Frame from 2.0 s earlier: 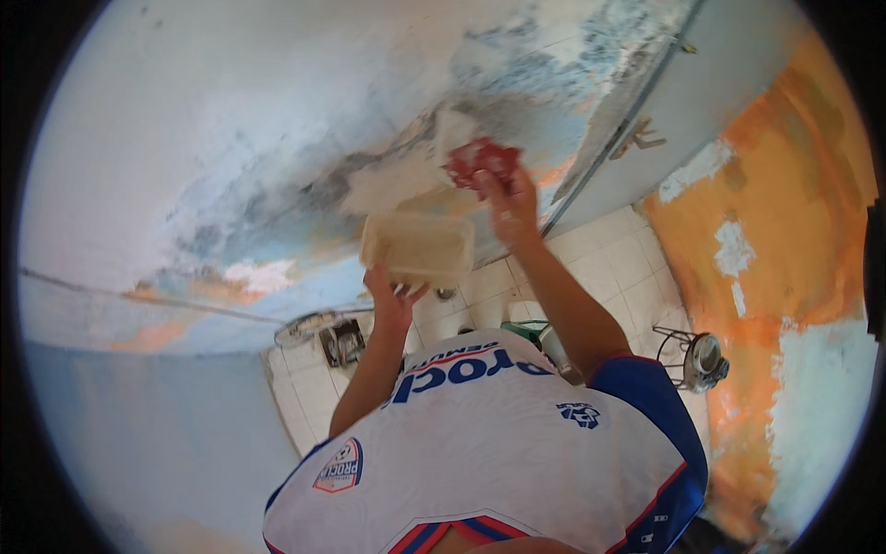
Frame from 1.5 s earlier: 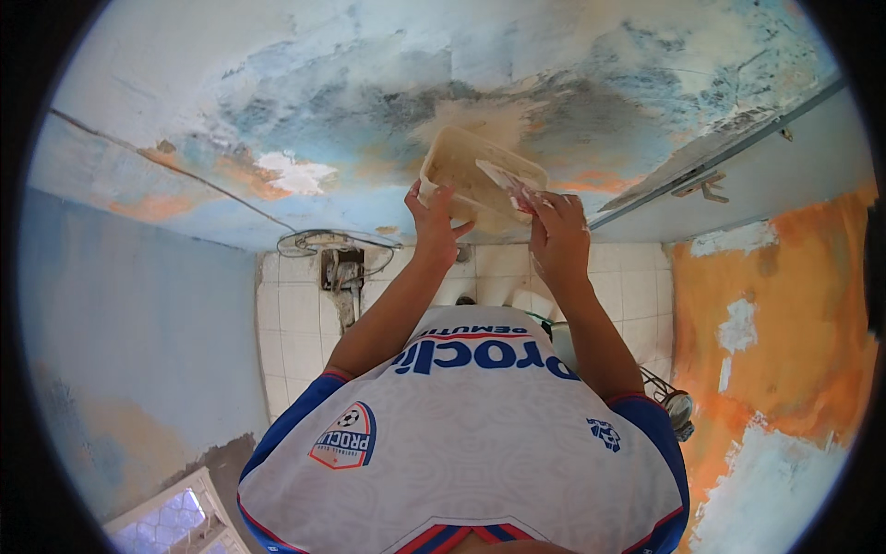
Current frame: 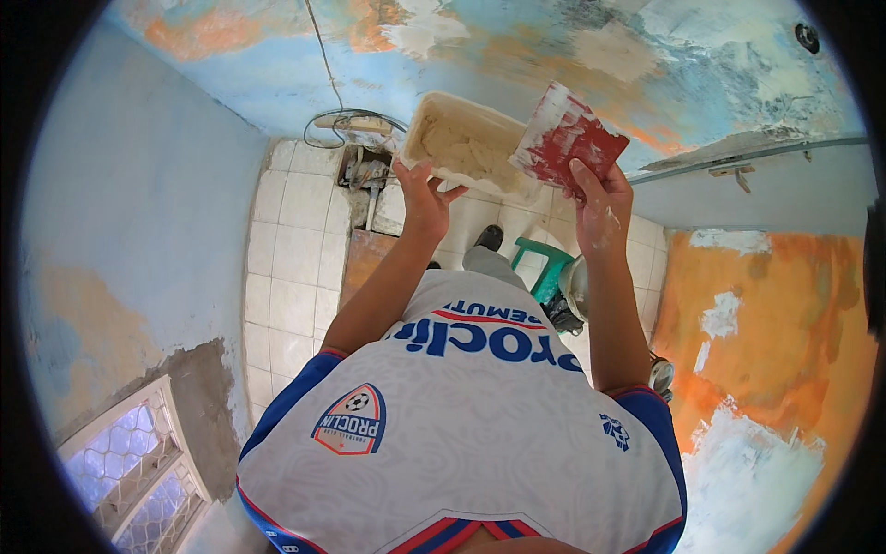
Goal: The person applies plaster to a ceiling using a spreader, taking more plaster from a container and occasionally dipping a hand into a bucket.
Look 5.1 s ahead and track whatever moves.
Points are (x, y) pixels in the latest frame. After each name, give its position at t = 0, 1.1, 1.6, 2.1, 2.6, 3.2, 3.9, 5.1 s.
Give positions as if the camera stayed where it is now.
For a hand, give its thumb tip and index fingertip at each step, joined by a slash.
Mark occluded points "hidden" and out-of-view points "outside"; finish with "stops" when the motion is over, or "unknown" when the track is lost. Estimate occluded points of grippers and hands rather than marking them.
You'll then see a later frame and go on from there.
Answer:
rectangular plastic plaster tub: (473, 148) (501, 180) (509, 188) (497, 166) (484, 165) (524, 144) (562, 114) (549, 107)
red plaster spreader: (566, 140) (596, 127) (563, 142) (558, 177) (578, 179) (606, 171) (763, 132) (697, 65)
left hand: (423, 162)/(417, 148) (447, 163)/(447, 153) (467, 161)/(449, 144) (458, 146)/(435, 133) (443, 153)/(429, 147) (480, 130)/(480, 135) (528, 101)/(543, 97) (522, 96)/(523, 98)
right hand: (579, 163)/(578, 153) (618, 136)/(617, 89) (581, 137)/(555, 112) (574, 184)/(563, 167) (588, 171)/(567, 147) (629, 179)/(629, 148) (762, 138)/(770, 143) (681, 66)/(698, 61)

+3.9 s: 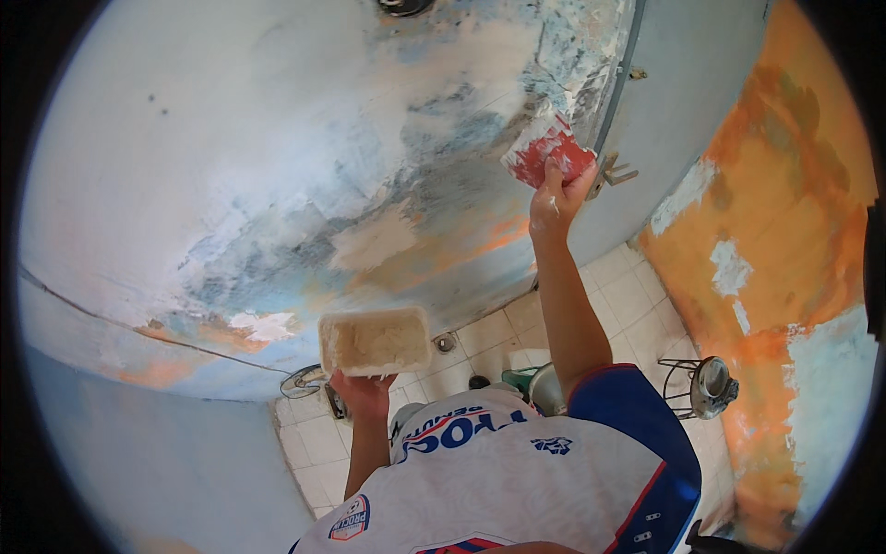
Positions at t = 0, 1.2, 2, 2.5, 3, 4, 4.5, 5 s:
rectangular plastic plaster tub: (375, 342) (367, 340) (368, 351) (364, 350) (368, 341) (359, 358) (337, 360) (334, 386)
red plaster spreader: (547, 151) (434, 170) (512, 148) (535, 139) (526, 142) (461, 169) (405, 193) (446, 149)
left hand: (336, 367)/(354, 340) (331, 364)/(348, 347) (334, 378)/(347, 358) (332, 378)/(344, 358) (332, 368)/(346, 348) (326, 386)/(338, 367) (305, 390)/(319, 373) (298, 411)/(315, 395)
right hand: (551, 160)/(568, 149) (425, 189)/(427, 169) (497, 165)/(507, 149) (528, 145)/(529, 135) (521, 153)/(518, 139) (468, 162)/(463, 151) (433, 199)/(421, 186) (454, 177)/(448, 165)

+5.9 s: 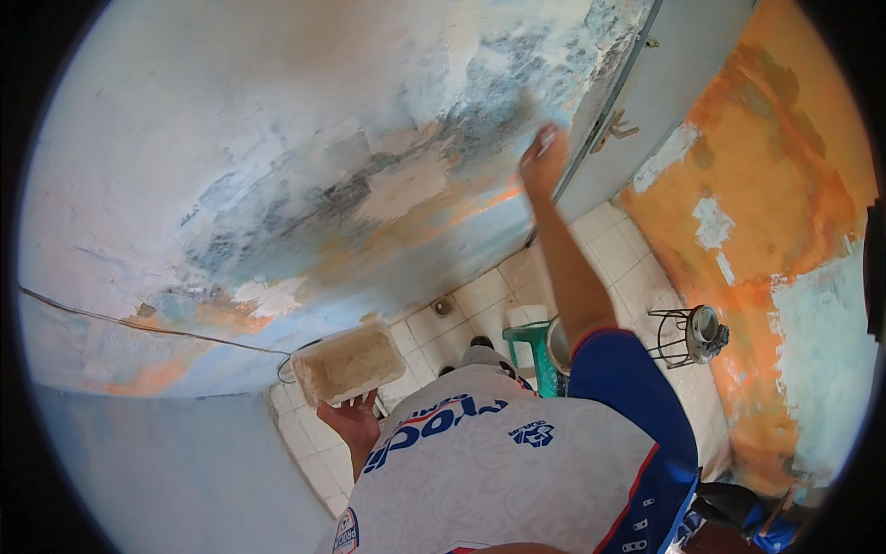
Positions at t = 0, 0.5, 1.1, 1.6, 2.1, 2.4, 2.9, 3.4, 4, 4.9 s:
rectangular plastic plaster tub: (347, 363) (344, 369) (342, 374) (345, 368) (348, 358) (356, 348) (391, 329) (381, 324) (365, 339) (369, 350)
red plaster spreader: (541, 130) (439, 179) (447, 179) (419, 189) (472, 129) (569, 92) (534, 134) (441, 167) (434, 158) (604, 59)
left hand: (317, 399)/(328, 378) (313, 403)/(323, 380) (316, 410)/(322, 388) (320, 401)/(326, 380) (320, 393)/(329, 373) (330, 386)/(335, 366) (370, 369)/(368, 352) (362, 363)/(360, 346) (345, 378)/(347, 360) (340, 386)/(346, 366)
right hand: (538, 136)/(542, 126) (449, 201)/(449, 181) (454, 186)/(456, 166) (429, 192)/(432, 179) (478, 146)/(478, 135) (560, 98)/(563, 94) (526, 130)/(528, 123) (455, 177)/(452, 157) (449, 169)/(444, 152) (596, 72)/(601, 61)

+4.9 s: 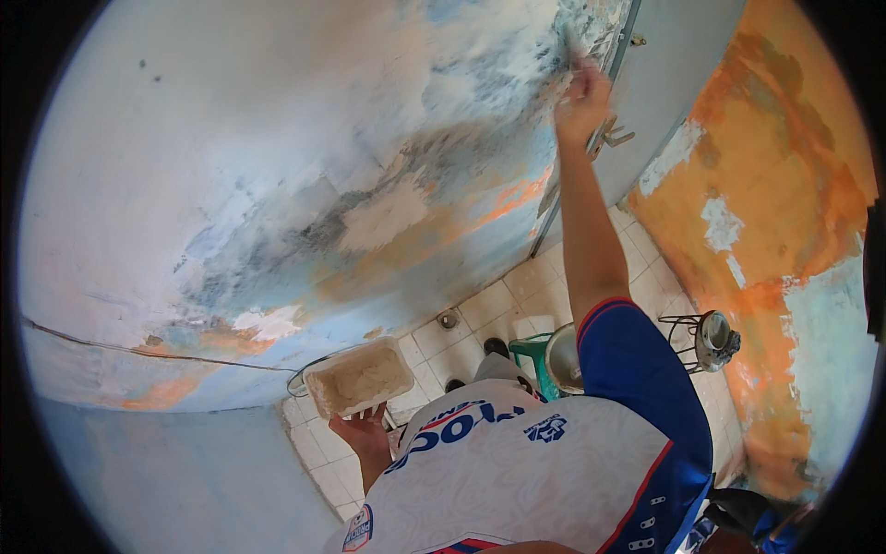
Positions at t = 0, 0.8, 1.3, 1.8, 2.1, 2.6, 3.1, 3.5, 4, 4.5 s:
rectangular plastic plaster tub: (359, 378) (386, 334) (380, 331) (376, 337) (363, 356) (347, 385) (339, 401) (337, 406) (332, 401) (333, 392)
red plaster spreader: (577, 66) (446, 203) (517, 110) (525, 74) (504, 133) (433, 207) (434, 208) (559, 109) (565, 95) (479, 95)
left hand: (329, 413)/(338, 392) (355, 367)/(365, 342) (353, 359)/(363, 341) (347, 365)/(357, 350) (336, 387)/(345, 365) (319, 418)/(330, 395) (316, 432)/(325, 411) (315, 442)/(323, 420) (309, 436)/(317, 414) (310, 426)/(321, 409)
right hand: (570, 82)/(575, 69) (469, 208)/(462, 193) (513, 137)/(513, 118) (514, 96)/(529, 78) (500, 147)/(508, 132) (449, 211)/(450, 199) (446, 213)/(450, 200) (548, 123)/(551, 119) (554, 107)/(563, 97) (485, 112)/(485, 97)

